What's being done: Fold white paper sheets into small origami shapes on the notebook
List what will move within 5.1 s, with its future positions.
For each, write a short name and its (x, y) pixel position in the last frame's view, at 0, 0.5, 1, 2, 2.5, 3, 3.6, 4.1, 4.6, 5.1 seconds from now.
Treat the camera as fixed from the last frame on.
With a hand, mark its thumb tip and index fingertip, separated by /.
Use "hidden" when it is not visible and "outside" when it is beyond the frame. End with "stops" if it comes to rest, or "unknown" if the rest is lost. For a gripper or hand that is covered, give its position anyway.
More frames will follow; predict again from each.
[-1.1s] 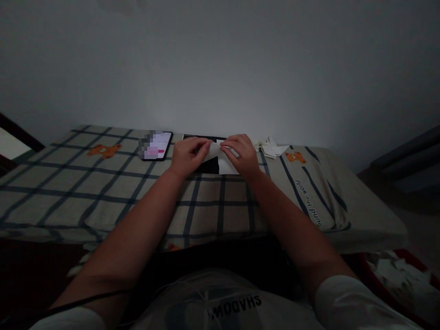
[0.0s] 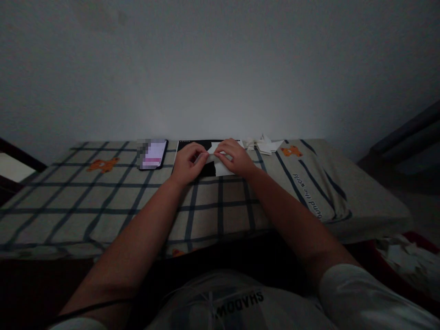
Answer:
white paper sheet: (212, 153) (212, 153) (211, 156) (212, 163) (213, 163) (213, 165) (215, 168) stops
left hand: (208, 154)/(206, 158) (209, 157)/(206, 161) (207, 155)/(207, 155) (212, 161)/(210, 163) (213, 165)/(211, 166) (213, 165)/(211, 166) (213, 167)/(212, 168) stops
right hand: (217, 156)/(215, 157) (215, 156)/(214, 156) (216, 157)/(215, 155) (217, 164)/(217, 164) (218, 165)/(215, 165) (218, 166)/(217, 166) (216, 165)/(216, 166) (218, 168)/(217, 168) stops

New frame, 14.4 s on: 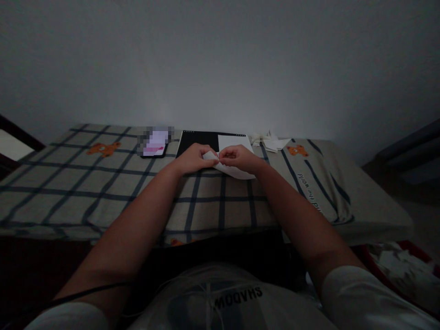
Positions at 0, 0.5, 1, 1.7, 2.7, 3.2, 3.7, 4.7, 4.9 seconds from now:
white paper sheet: (224, 168) (225, 167) (224, 166) (224, 168) (225, 167) (228, 165) (228, 164) (202, 130) (211, 129)
thin torn paper strip: hidden hidden hidden hidden (221, 157) (243, 152) (259, 145) hidden hidden
left hand: (218, 163)/(217, 162) (219, 163)/(216, 161) (219, 161)/(216, 162) (218, 163)/(216, 162) (217, 160)/(216, 160) (217, 162)/(221, 160) (215, 161)/(217, 160) (195, 134)/(195, 130) (214, 149)/(218, 141)
right hand: (221, 163)/(219, 163) (222, 162)/(220, 162) (221, 161)/(219, 161) (221, 163)/(219, 164) (223, 162)/(222, 163) (238, 142)/(238, 146) (261, 144)/(261, 147) (234, 145)/(234, 147) (230, 139)/(225, 149)

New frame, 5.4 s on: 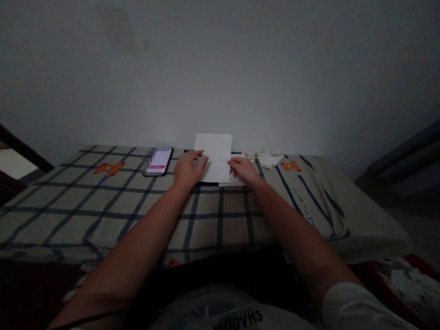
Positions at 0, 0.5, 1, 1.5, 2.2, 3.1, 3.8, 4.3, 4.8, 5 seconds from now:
white paper sheet: (213, 157) (202, 150) (191, 143) (190, 149) (197, 151) (197, 151) (186, 149) (182, 140) (176, 152) (195, 167)
black spiral notebook: (212, 182) (212, 182) (212, 182) (212, 182) (212, 182) (212, 182) (208, 175) (206, 174) stops
left hand: (207, 160)/(204, 153) (188, 159)/(187, 168) (183, 165)/(185, 162) (183, 167)/(184, 163) (185, 168)/(184, 159) (182, 166)/(182, 157) (171, 165)/(170, 155) (164, 162)/(164, 152) (160, 170)/(159, 160) (175, 172)/(173, 163)
right hand: (229, 163)/(227, 167) (230, 159)/(228, 162) (203, 180)/(201, 179) (196, 180)/(196, 174) (198, 187)/(201, 188) (252, 161)/(253, 160) (204, 188)/(206, 183) (206, 183)/(206, 180) (222, 167)/(218, 165) (221, 169)/(217, 165)

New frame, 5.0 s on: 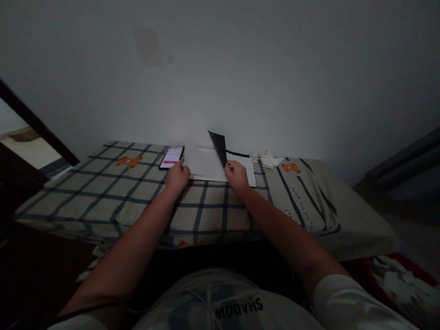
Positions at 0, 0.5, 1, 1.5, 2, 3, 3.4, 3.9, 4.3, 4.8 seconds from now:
white paper sheet: (204, 163) (206, 175) hidden hidden hidden hidden hidden hidden hidden hidden
white paper sheet: (242, 169) (242, 169) (242, 169) (242, 169) (241, 166) (226, 145) (222, 145) (223, 146) (222, 158) (224, 162)
left hand: (186, 167)/(185, 159) (197, 170)/(191, 157) (195, 167)/(201, 160) (205, 176)/(207, 172) (207, 175)/(211, 172) (223, 153)/(225, 151) (218, 152)/(219, 151) (202, 142)/(212, 146) (211, 151)/(211, 148) (206, 144)/(213, 146)
right hand: (227, 165)/(224, 162) (216, 176)/(212, 171) (213, 180)/(214, 181) (220, 178)/(217, 173) (230, 185)/(231, 177) (228, 153)/(226, 153) (235, 152)/(235, 153) (236, 155)/(235, 156) stops

